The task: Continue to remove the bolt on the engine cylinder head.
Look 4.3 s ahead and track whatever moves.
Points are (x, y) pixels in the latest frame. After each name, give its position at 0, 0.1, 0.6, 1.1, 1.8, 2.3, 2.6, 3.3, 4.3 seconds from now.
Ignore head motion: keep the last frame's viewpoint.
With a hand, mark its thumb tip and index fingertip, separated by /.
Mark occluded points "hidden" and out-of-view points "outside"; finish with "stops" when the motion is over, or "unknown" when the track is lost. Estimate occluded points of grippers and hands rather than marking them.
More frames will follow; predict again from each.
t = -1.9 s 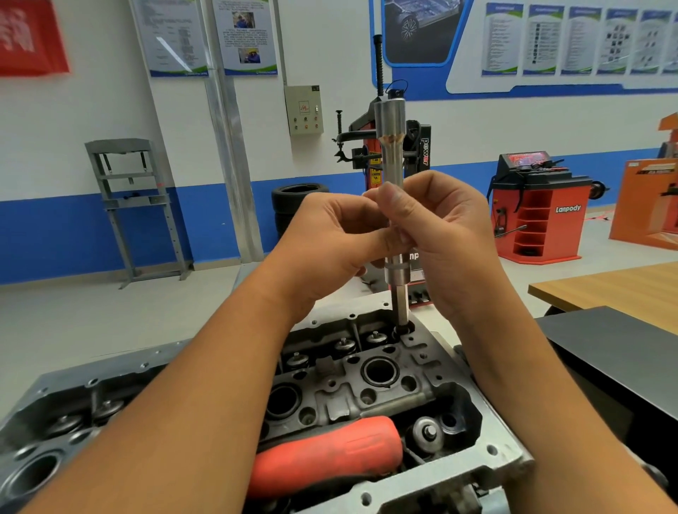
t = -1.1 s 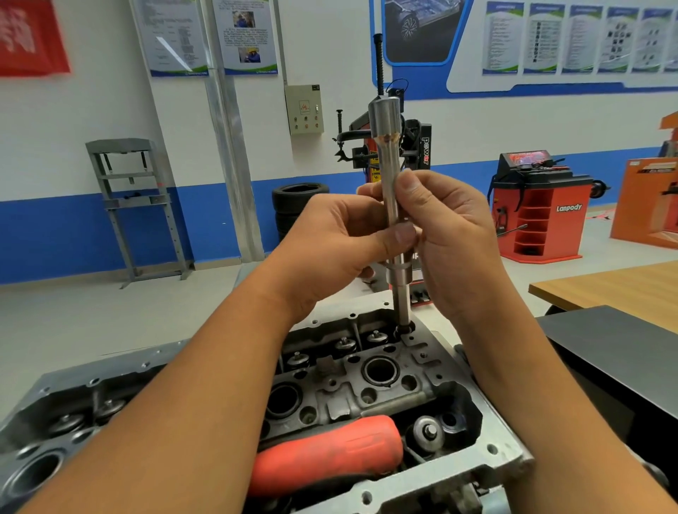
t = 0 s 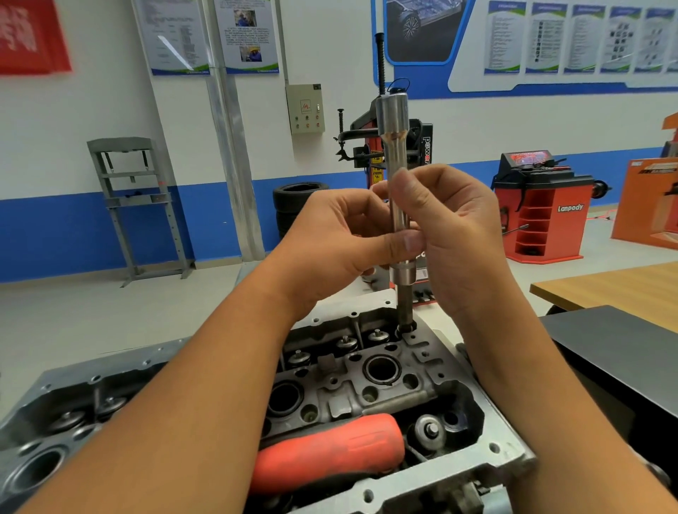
steel socket extension with bit: (399, 209) (398, 210) (402, 209) (400, 209) (398, 209) (398, 210) (397, 209) (412, 210) (418, 210)
left hand: (410, 246)/(401, 238) (409, 245)/(405, 235) (406, 238)/(407, 232) (408, 233)/(407, 222) (406, 229)/(418, 233) (407, 231)/(418, 235) (411, 237)/(410, 228) (410, 237)/(428, 235) (412, 243)/(429, 237)

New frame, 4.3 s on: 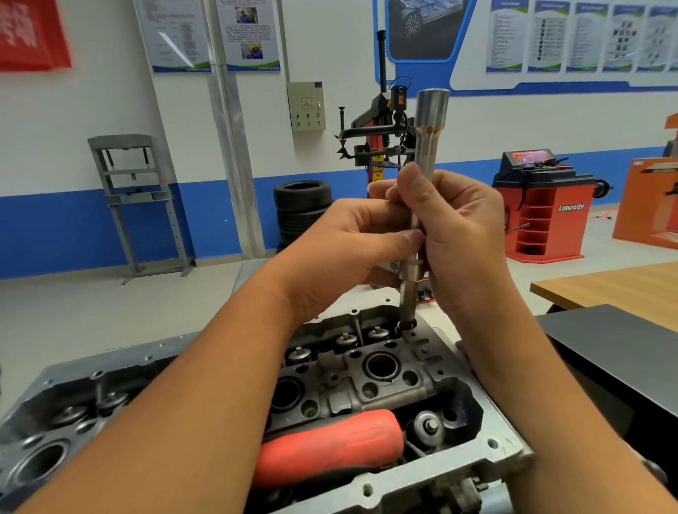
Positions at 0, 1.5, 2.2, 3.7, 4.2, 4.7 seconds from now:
steel socket extension with bit: (418, 208) (400, 208) (413, 208) (404, 208) stops
left hand: (413, 241)/(429, 235) (410, 249)/(418, 236) (425, 273)/(427, 246) (404, 260)/(421, 235) stops
right hand: (412, 170)/(391, 194) (403, 171)/(379, 194) (397, 177)/(399, 201) (412, 167)/(383, 195) stops

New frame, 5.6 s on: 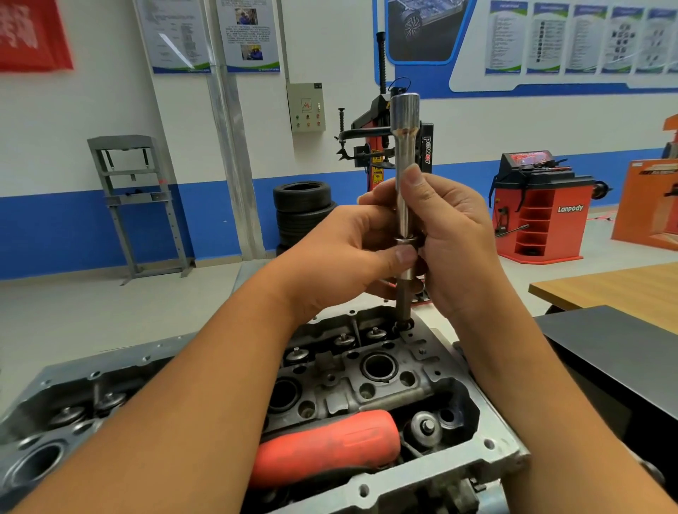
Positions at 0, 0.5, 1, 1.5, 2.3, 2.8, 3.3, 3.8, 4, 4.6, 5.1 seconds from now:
left hand: (407, 257)/(419, 242) (399, 248)/(413, 231) (407, 241)/(421, 242) (413, 252)/(416, 232) (402, 242)/(417, 233) (405, 250)/(413, 235) (415, 264)/(420, 247) (396, 241)/(417, 238) (417, 255)/(412, 238) (405, 232)/(417, 226) (404, 225)/(412, 227)
right hand: (407, 170)/(379, 200) (408, 172)/(378, 195) (384, 187)/(396, 194) (391, 182)/(381, 198) (408, 171)/(379, 197) (403, 172)/(381, 196) (395, 174)/(384, 196) (391, 181)/(403, 163) (390, 185)/(390, 177) (395, 178)/(381, 198) (411, 166)/(389, 192)

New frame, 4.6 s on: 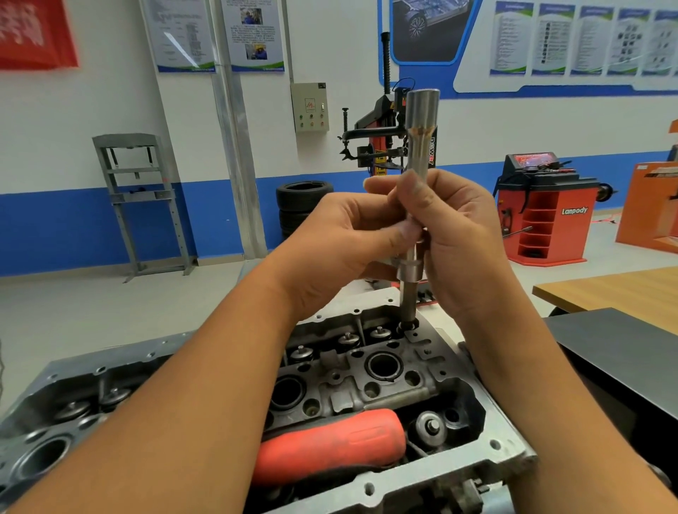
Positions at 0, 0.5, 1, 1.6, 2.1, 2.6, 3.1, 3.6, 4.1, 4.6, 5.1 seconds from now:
steel socket extension with bit: (415, 208) (419, 208) (416, 208) (414, 207) (414, 208) (418, 208) (423, 208) (418, 208) (440, 196) (470, 202) (519, 187)
dark cylinder head bolt: (409, 325) (409, 325) (409, 324) (410, 325) (410, 325) (409, 325) (409, 326) (410, 324) (410, 323) (409, 318) (409, 289)
left hand: (411, 231)/(423, 226) (411, 224)/(418, 226) (411, 220)/(429, 225) (414, 227)/(429, 226) (408, 221)/(435, 233) (412, 221)/(434, 230) (410, 223)/(430, 227) (401, 321)/(407, 306) (394, 331)/(409, 313) (399, 332)/(405, 297) (404, 309)/(420, 275)
right hand: (402, 177)/(387, 197) (419, 165)/(396, 191) (417, 163)/(393, 189) (426, 161)/(391, 189) (412, 174)/(407, 190) (418, 165)/(396, 194) (422, 164)/(391, 194) (420, 160)/(385, 205) (458, 144)/(414, 186) (505, 143)/(457, 185) (578, 137)/(512, 166)

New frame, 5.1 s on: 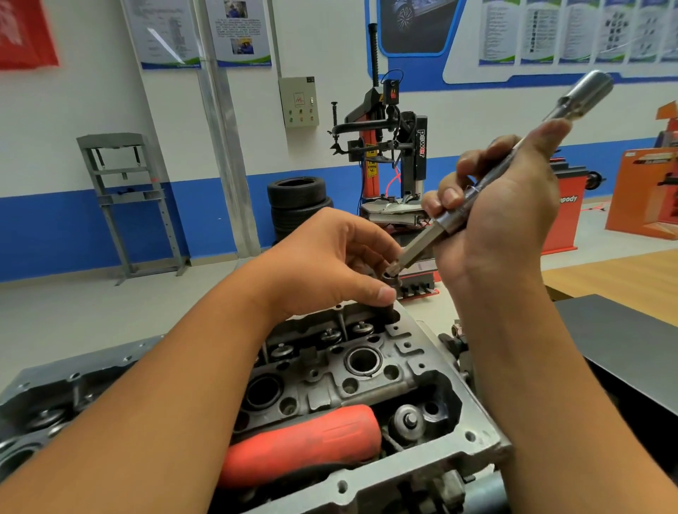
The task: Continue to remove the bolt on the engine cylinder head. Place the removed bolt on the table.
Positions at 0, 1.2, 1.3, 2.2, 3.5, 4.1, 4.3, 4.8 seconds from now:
steel socket extension with bit: (496, 176) outside outside hidden hidden (92, 237) (159, 276) (140, 260)
dark cylinder head bolt: (390, 282) outside outside hidden hidden hidden hidden hidden
red-handled ratchet wrench: (301, 446) hidden hidden hidden (211, 472) (465, 258) (462, 268) (406, 326)
left hand: (385, 303)/(401, 267) outside outside outside unknown
right hand: (553, 123)/(488, 154) outside outside unknown

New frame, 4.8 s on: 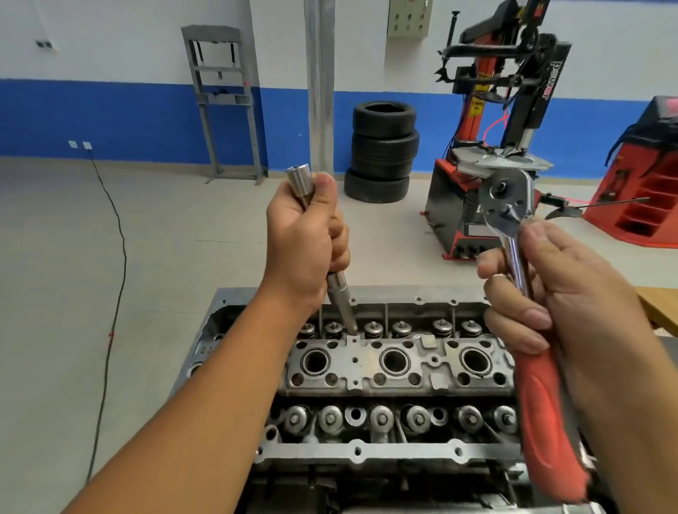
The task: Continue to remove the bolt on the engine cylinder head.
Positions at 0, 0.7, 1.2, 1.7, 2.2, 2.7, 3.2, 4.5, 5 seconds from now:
steel socket extension with bit: (325, 248) (352, 247) (335, 256) (367, 260) (358, 258) (364, 263) (356, 255) hidden hidden
red-handled ratchet wrench: (534, 360) (549, 313) (590, 258) (573, 249) (569, 257) (604, 155) (540, 274) hidden hidden
left hand: (326, 174)/(325, 205) (360, 166)/(368, 212) (325, 148)/(339, 235) (375, 161)/(404, 220) (354, 157)/(390, 215) (365, 175)/(404, 217) (360, 169)/(390, 203) unknown
right hand: (524, 224)/(515, 239) (470, 97)/(461, 156) (417, 62)/(429, 110) (385, 101)/(406, 148) (373, 130)/(355, 136) (370, 128)/(348, 166) (371, 128)/(366, 155) unknown

